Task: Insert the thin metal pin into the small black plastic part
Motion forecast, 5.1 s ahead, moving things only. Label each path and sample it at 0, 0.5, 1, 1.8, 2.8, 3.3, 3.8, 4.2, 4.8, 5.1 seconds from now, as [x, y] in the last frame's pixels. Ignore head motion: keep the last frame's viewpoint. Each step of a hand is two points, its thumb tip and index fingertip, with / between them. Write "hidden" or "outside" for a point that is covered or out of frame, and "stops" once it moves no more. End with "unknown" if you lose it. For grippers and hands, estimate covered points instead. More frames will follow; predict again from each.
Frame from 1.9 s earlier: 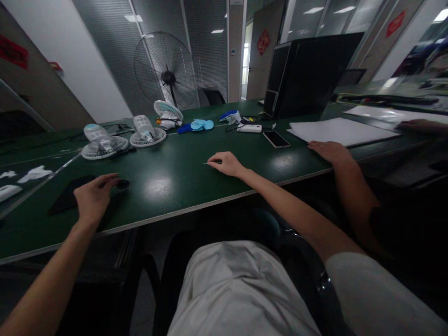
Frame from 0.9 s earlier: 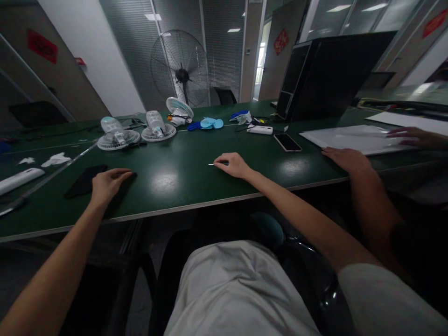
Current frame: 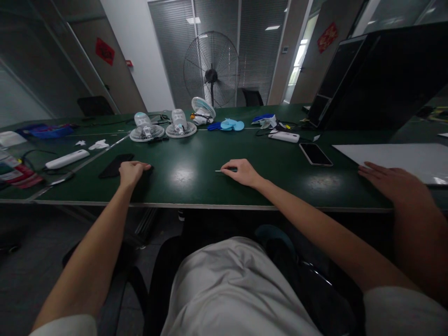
thin metal pin: [219, 171] [219, 170] [221, 169] [222, 169] [223, 163] [222, 164] stops
small black plastic part: [150, 169] [152, 168] [196, 166] [215, 169] [215, 184] [163, 166] [155, 164] [155, 166] [161, 168] [166, 167]
left hand: [149, 167]/[146, 166] [153, 167]/[151, 168] [196, 168]/[197, 166] [214, 172]/[217, 168] [217, 187]/[221, 182] [161, 166]/[164, 161] [154, 166]/[155, 158] [153, 162]/[152, 163] [158, 163]/[159, 163] [164, 164]/[165, 162]

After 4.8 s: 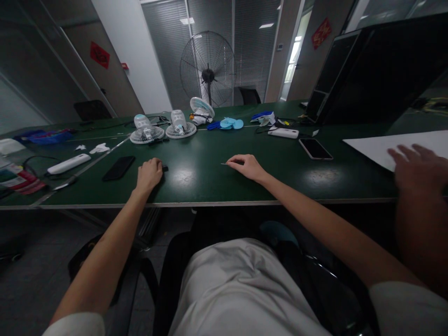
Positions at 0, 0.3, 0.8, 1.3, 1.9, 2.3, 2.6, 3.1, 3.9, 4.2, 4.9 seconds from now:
left hand: [161, 163]/[162, 164] [167, 164]/[168, 163] [170, 167]/[171, 162] [158, 166]/[159, 168] [156, 162]/[158, 162] [158, 165]/[160, 162] [162, 160]/[162, 159] [172, 162]/[172, 161] [171, 165]/[169, 163] stops

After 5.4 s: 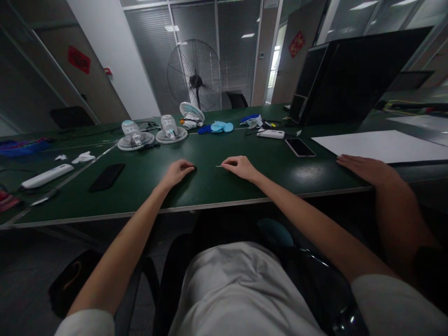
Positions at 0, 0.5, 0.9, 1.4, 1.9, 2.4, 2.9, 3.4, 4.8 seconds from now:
small black plastic part: [193, 168] [213, 170] [214, 172] [213, 171] [214, 172] [212, 170] [212, 170] [193, 169] [143, 173]
left hand: [195, 169]/[193, 167] [216, 175]/[215, 168] [216, 174]/[214, 171] [215, 174]/[215, 172] [215, 174]/[215, 172] [215, 173]/[212, 170] [214, 174]/[216, 167] [195, 171]/[198, 171] [127, 172]/[130, 170]

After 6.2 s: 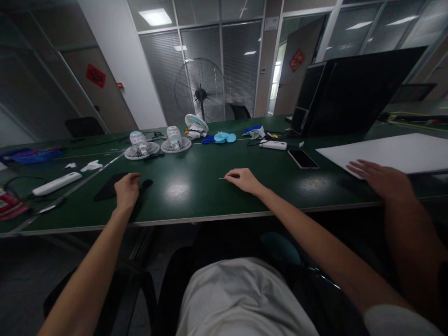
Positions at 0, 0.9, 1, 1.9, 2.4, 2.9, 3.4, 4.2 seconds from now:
small black plastic part: [147, 184] [147, 184] [147, 184] [146, 184] [146, 183] [191, 183] [213, 181] [215, 185]
left hand: [137, 180]/[141, 175] [148, 180]/[148, 180] [148, 180]/[147, 179] [146, 182]/[144, 181] [147, 182]/[145, 181] [194, 182]/[192, 182] [214, 185]/[216, 179] [216, 187]/[217, 185]

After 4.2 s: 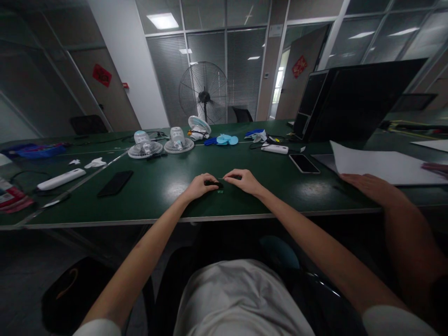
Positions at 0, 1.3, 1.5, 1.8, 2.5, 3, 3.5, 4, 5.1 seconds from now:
small black plastic part: [218, 186] [157, 180] stops
left hand: [219, 188]/[220, 186] [152, 182]/[157, 178] [151, 181]/[154, 179] [149, 179]/[152, 177] [151, 178]/[152, 174] [152, 178]/[153, 175] [158, 180]/[158, 178] stops

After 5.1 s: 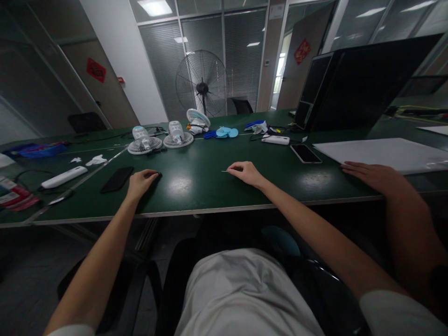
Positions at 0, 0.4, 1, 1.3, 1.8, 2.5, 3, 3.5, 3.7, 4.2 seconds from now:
small black plastic part: [158, 175] [160, 176] [198, 174] [220, 174] [219, 174] [219, 175] [221, 176] stops
left hand: [158, 175]/[157, 173] [160, 176]/[159, 174] [198, 175]/[198, 173] [223, 177]/[224, 175] [221, 175]/[222, 173] [221, 176]/[222, 174] [224, 179]/[224, 176] [206, 213]/[213, 212] [212, 224]/[216, 230] [219, 225]/[222, 232]

